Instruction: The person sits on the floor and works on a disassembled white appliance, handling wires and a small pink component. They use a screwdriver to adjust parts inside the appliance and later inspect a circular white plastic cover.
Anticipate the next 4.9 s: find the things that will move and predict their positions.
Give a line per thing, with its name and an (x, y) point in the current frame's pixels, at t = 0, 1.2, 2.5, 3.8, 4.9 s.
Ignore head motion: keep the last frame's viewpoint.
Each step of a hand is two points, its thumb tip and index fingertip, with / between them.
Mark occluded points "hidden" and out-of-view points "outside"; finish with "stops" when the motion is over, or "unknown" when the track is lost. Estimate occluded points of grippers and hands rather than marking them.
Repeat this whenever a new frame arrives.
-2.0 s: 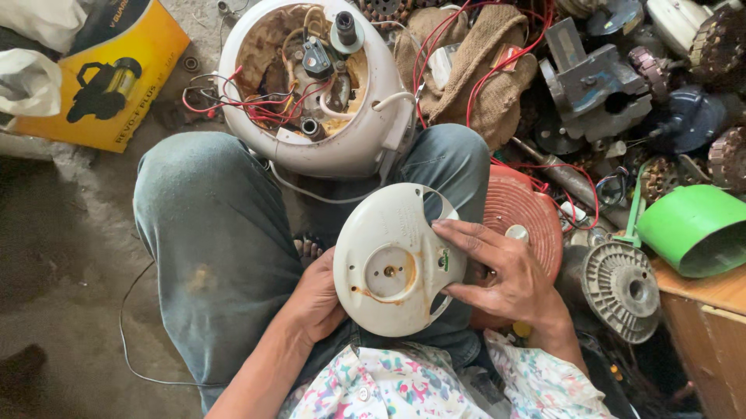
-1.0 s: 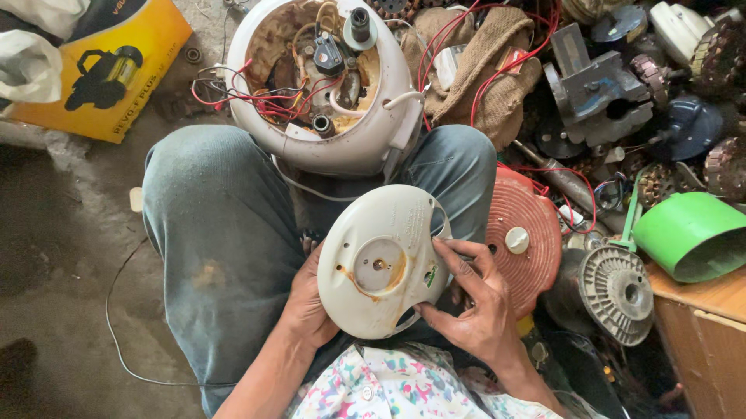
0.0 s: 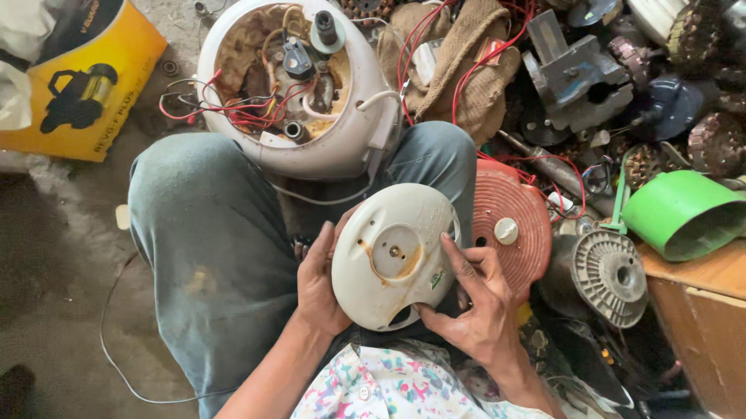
round white plastic cover: (396, 257) (414, 245) (415, 247) (436, 211) (436, 210)
left hand: (332, 232)/(371, 208) (387, 233)/(388, 198) (404, 255)/(387, 193) (422, 228)/(403, 166) (417, 230)/(404, 179)
right hand: (421, 309)/(444, 237) (425, 297)/(455, 229) (411, 250)/(415, 235) (460, 254)/(468, 156) (462, 254)/(464, 155)

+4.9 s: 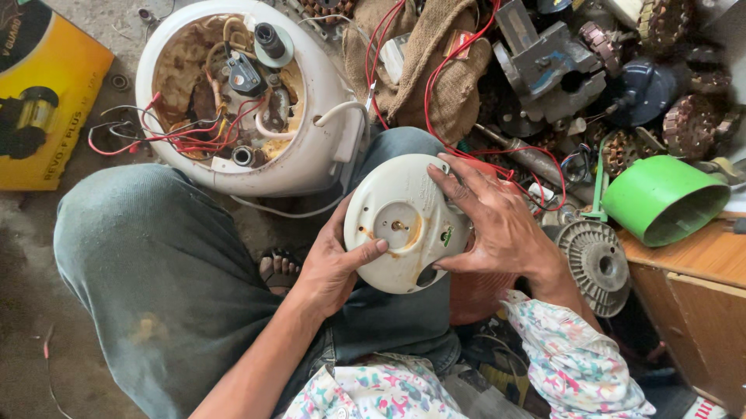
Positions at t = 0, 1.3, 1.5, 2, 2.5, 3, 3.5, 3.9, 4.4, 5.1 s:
round white plastic cover: (407, 223) (408, 231) (407, 231) (407, 233) (403, 230) (405, 228) (404, 226) (404, 229) (403, 232) (406, 239)
left hand: (388, 247)/(373, 190) (385, 251)/(374, 186) (386, 250)/(373, 186) (386, 250)/(372, 184) (383, 248)/(370, 182) (384, 248)/(370, 184) (382, 245)/(367, 185) (382, 246)/(369, 185) (342, 214)/(370, 198) (368, 240)/(378, 203)
right hand: (437, 266)/(431, 166) (432, 278)/(448, 178) (430, 278)/(448, 178) (426, 281)/(448, 182) (428, 278)/(440, 179) (432, 275)/(438, 171) (427, 273)/(438, 169) (426, 274)/(442, 175) (423, 282)/(447, 180) (432, 298)/(456, 187)

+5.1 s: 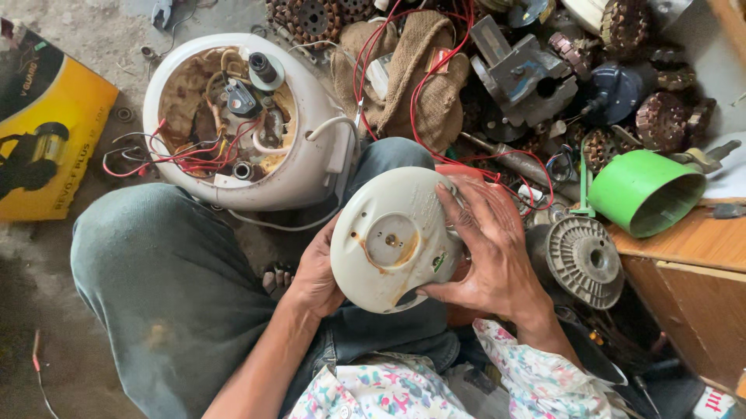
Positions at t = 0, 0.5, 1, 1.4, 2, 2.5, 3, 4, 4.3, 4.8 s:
round white plastic cover: (397, 240) (392, 240) (389, 241) (389, 243) (388, 239) (385, 236) (383, 236) stops
left hand: (363, 243)/(370, 209) (356, 243)/(361, 212) (351, 240)/(357, 214) (355, 242)/(360, 208) (353, 237)/(359, 205) (356, 249)/(358, 203) (357, 249)/(356, 201) (356, 251)/(360, 209) stops
right hand: (426, 294)/(438, 187) (425, 290)/(428, 182) (418, 294)/(433, 186) (414, 298)/(441, 190) (414, 293)/(436, 185) (407, 286)/(430, 186) (405, 286)/(426, 187) (408, 282)/(420, 184) (409, 282)/(418, 182) (410, 281)/(414, 178)

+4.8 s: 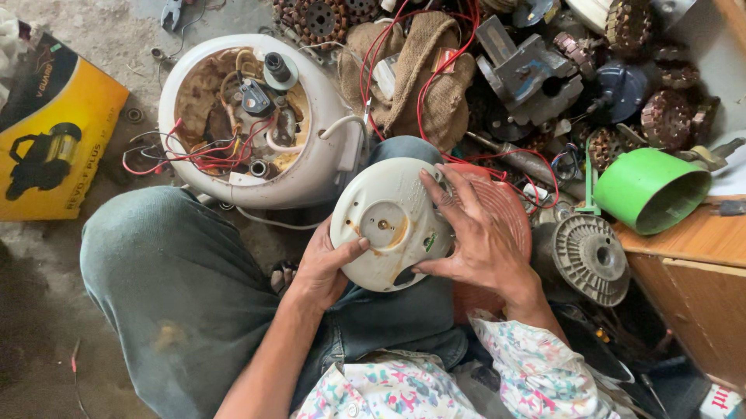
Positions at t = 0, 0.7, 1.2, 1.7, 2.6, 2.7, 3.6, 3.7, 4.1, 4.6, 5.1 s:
small metal screw: hidden hidden hidden hidden (448, 209) (406, 218) (385, 217) (385, 216) (397, 217) (390, 221) (391, 220)
left hand: (368, 243)/(370, 204) (367, 241)/(368, 207) (366, 238)/(367, 206) (357, 240)/(355, 210) (364, 237)/(363, 206) (365, 236)/(365, 205) (375, 232)/(373, 198) (376, 233)/(373, 197) (377, 232)/(373, 198) (377, 233)/(374, 195) (379, 236)/(371, 189)
right hand: (420, 274)/(423, 172) (417, 273)/(420, 171) (414, 274)/(420, 172) (525, 219)/(528, 205) (455, 216)/(457, 208) (419, 226)/(415, 215) (393, 230)/(394, 214) (395, 226)/(396, 211) (404, 224)/(405, 208) (399, 224)/(395, 198) (400, 230)/(400, 214)

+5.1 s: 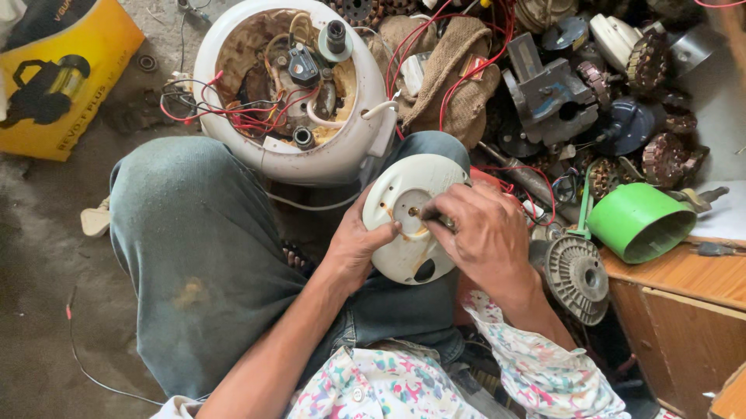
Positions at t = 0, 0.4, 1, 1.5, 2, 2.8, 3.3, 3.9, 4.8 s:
round white plastic cover: (416, 219) (417, 220) (417, 220) (416, 220) (416, 220) (419, 221) (416, 219) (407, 232) (390, 227)
small metal screw: (420, 215) (420, 216) (422, 216) (423, 218) (427, 216) (431, 206) (440, 192) (430, 203) (393, 229)
left hand: (400, 230)/(395, 182) (402, 230)/(396, 181) (402, 229)/(396, 181) (402, 229)/(395, 181) (400, 231)/(396, 181) (402, 231)/(398, 172) (396, 229)/(400, 190) (386, 248)/(390, 211) (371, 243)/(375, 209)
right hand: (427, 227)/(431, 212) (426, 226)/(431, 213) (426, 227)/(433, 213) (430, 227)/(436, 215) (435, 223)/(438, 211) (431, 211)/(440, 201) (438, 191)/(451, 190) (428, 203)/(441, 200) (399, 238)/(403, 223)

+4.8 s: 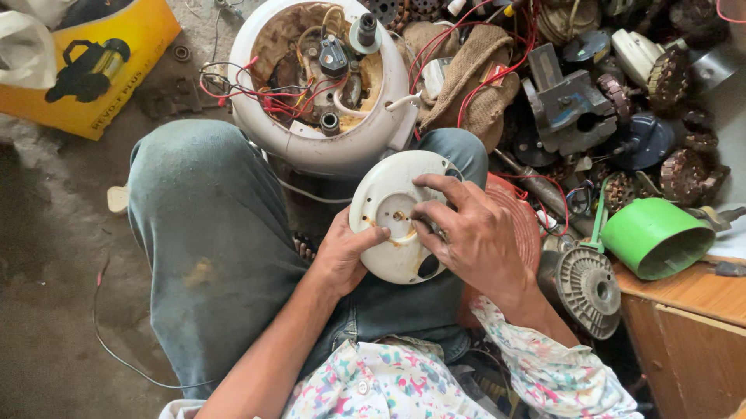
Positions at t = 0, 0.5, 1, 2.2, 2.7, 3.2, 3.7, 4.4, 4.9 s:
yellow-handled screwdriver: hidden hidden hidden hidden hidden (437, 340) (523, 252) (473, 224) (456, 228)
right hand: (415, 227)/(420, 212) (413, 232)/(421, 217) (418, 231)/(422, 214) (416, 229)/(423, 216) (454, 204)/(459, 189) (429, 324)/(422, 315) (507, 260)/(513, 231) (468, 232)/(502, 213) (457, 234)/(477, 218)

